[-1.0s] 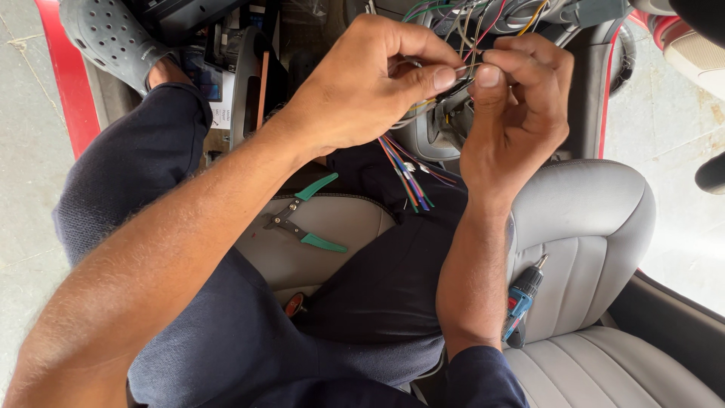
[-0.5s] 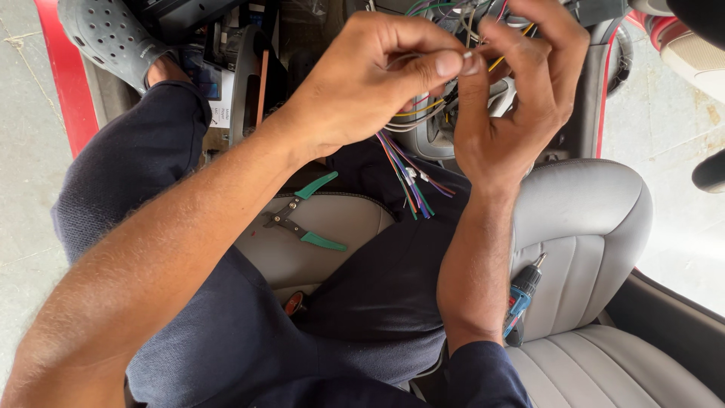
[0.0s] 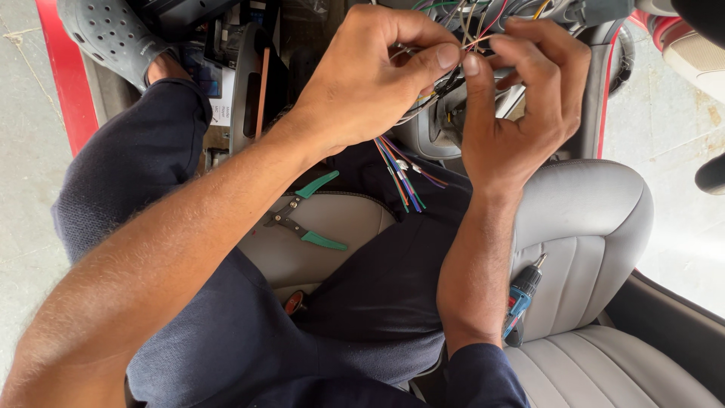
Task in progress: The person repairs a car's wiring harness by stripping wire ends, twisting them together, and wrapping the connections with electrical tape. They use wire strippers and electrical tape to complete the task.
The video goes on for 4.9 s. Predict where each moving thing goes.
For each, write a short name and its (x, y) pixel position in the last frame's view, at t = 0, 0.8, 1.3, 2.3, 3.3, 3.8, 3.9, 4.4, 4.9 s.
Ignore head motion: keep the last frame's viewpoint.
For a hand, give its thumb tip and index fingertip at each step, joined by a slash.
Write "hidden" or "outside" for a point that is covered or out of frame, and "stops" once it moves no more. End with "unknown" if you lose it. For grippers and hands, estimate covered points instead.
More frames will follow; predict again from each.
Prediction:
left hand: (456, 56)/(457, 62) (461, 55)/(470, 49) (455, 49)/(463, 61) (471, 63)/(479, 59) (463, 56)/(473, 46) (470, 62)/(480, 53) (466, 57)/(476, 49) (468, 63)/(478, 54) (464, 56)/(474, 46)
right hand: (468, 50)/(493, 41) (468, 53)/(478, 45) (464, 55)/(476, 49) (504, 73)/(480, 85) (496, 83)/(507, 70) (492, 79)/(482, 72) (492, 78)/(498, 66) (502, 71)/(482, 80) (476, 73)/(484, 67)

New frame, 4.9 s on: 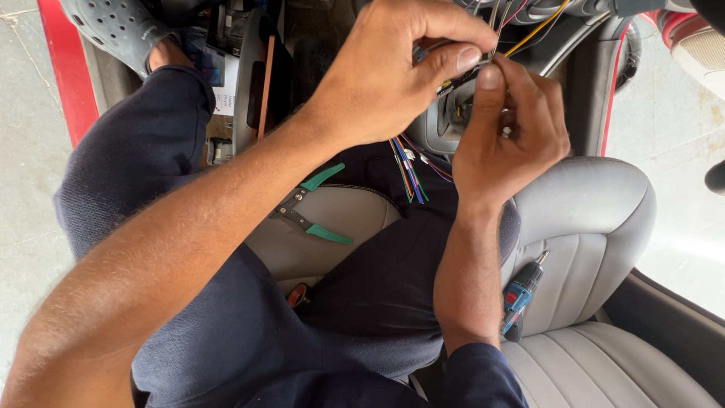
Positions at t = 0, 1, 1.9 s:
right hand: (491, 69)/(499, 63) (519, 73)/(500, 67) (498, 79)/(501, 70)

